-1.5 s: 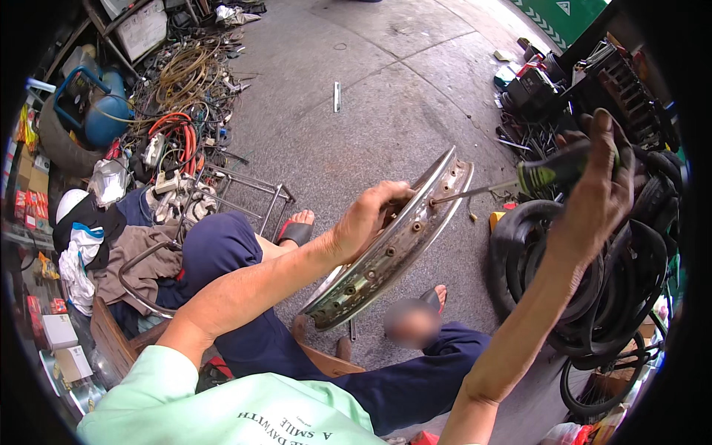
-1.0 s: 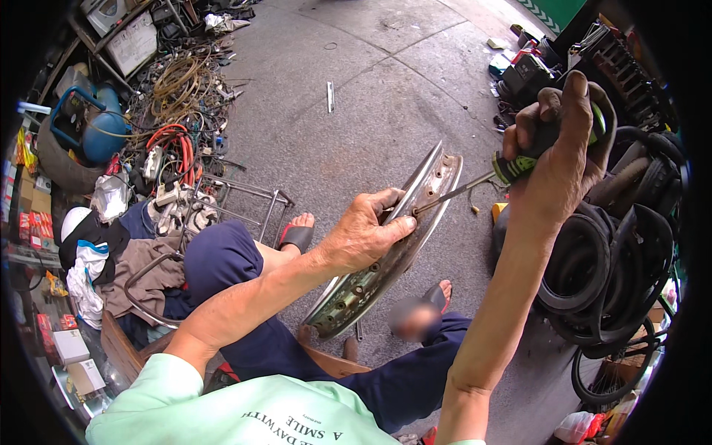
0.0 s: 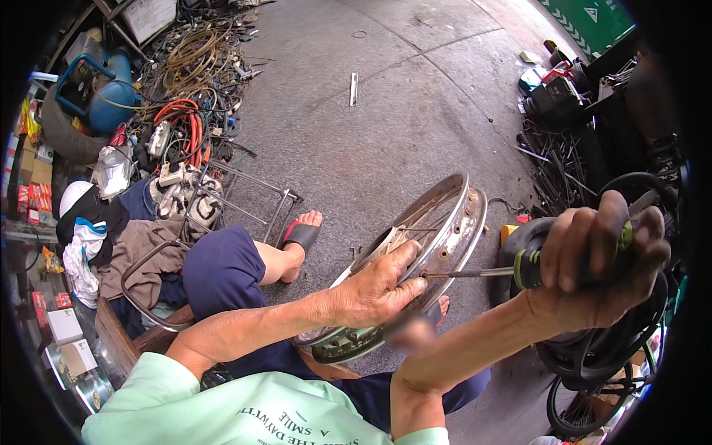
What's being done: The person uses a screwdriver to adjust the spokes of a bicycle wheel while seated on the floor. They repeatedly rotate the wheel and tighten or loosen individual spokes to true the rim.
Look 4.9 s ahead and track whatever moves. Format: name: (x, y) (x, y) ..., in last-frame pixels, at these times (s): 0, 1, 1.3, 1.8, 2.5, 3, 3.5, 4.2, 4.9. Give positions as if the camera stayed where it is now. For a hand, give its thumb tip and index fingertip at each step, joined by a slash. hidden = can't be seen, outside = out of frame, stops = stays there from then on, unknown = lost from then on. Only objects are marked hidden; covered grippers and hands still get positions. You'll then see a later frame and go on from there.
metal spoked wheel rim: (400, 267) (388, 278) (389, 278) (394, 284) stops
green and black screwdriver: (528, 269) (531, 281) (521, 270) (527, 304) (541, 252) (539, 272) (544, 278) stops
left hand: (422, 284)/(433, 242) (428, 278)/(434, 257) (429, 275)/(440, 249) (429, 281)/(439, 256) (429, 276)/(434, 260) (414, 274)/(426, 256) (407, 274)/(428, 251) (408, 275)/(410, 263) (412, 278)/(421, 259)

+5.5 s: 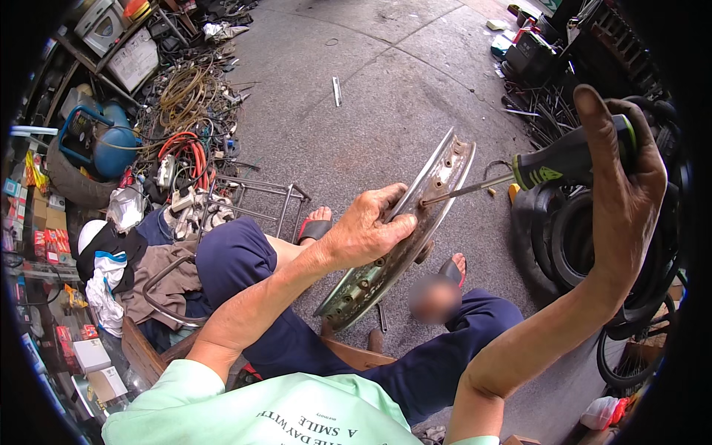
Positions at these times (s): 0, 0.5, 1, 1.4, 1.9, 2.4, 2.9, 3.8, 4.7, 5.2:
metal spoked wheel rim: (400, 231) (400, 231) (402, 232) (401, 231) (402, 231) (401, 232) (400, 233) (402, 234) (386, 239) (391, 255)
green and black screwdriver: (531, 170) (528, 162) (528, 168) (530, 170) (527, 172) (531, 173) (529, 175) (530, 172) (541, 162) (578, 207)
left hand: (416, 217)/(420, 213) (420, 217)/(419, 214) (422, 216)/(420, 215) (423, 219)/(420, 212) (415, 215)/(427, 171) (416, 217)/(432, 197) (419, 210)/(425, 201) (416, 223)/(418, 223) (426, 226)/(424, 218) (446, 260)/(434, 252)
right hand: (573, 117)/(591, 104) (586, 127)/(597, 94) (587, 118)/(598, 103) (592, 128)/(601, 99) (595, 135)/(600, 107) (584, 121)/(595, 109) (591, 138)/(609, 110) (571, 118)/(589, 105) (602, 101)/(600, 105) (633, 148)/(635, 152)

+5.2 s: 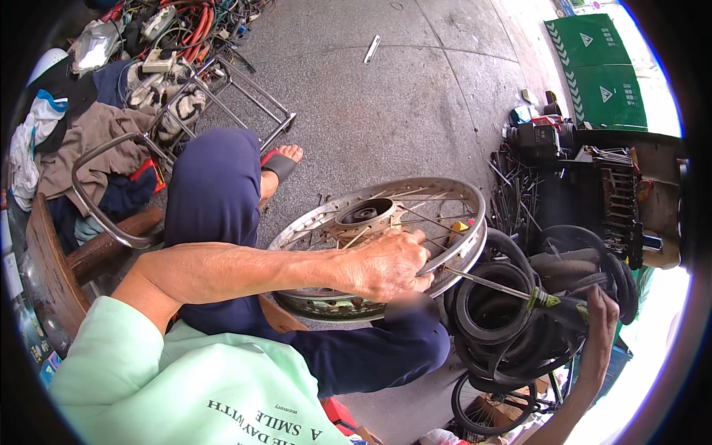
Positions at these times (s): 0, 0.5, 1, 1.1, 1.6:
left hand: (428, 279)/(412, 263) (425, 278)/(413, 264) (426, 272)/(412, 259) (426, 267)/(412, 254) (429, 253)/(411, 244)
right hand: (591, 296)/(588, 294) (575, 308)/(584, 303) (582, 305)/(583, 304) (581, 307)/(582, 303) (571, 310)/(584, 290)

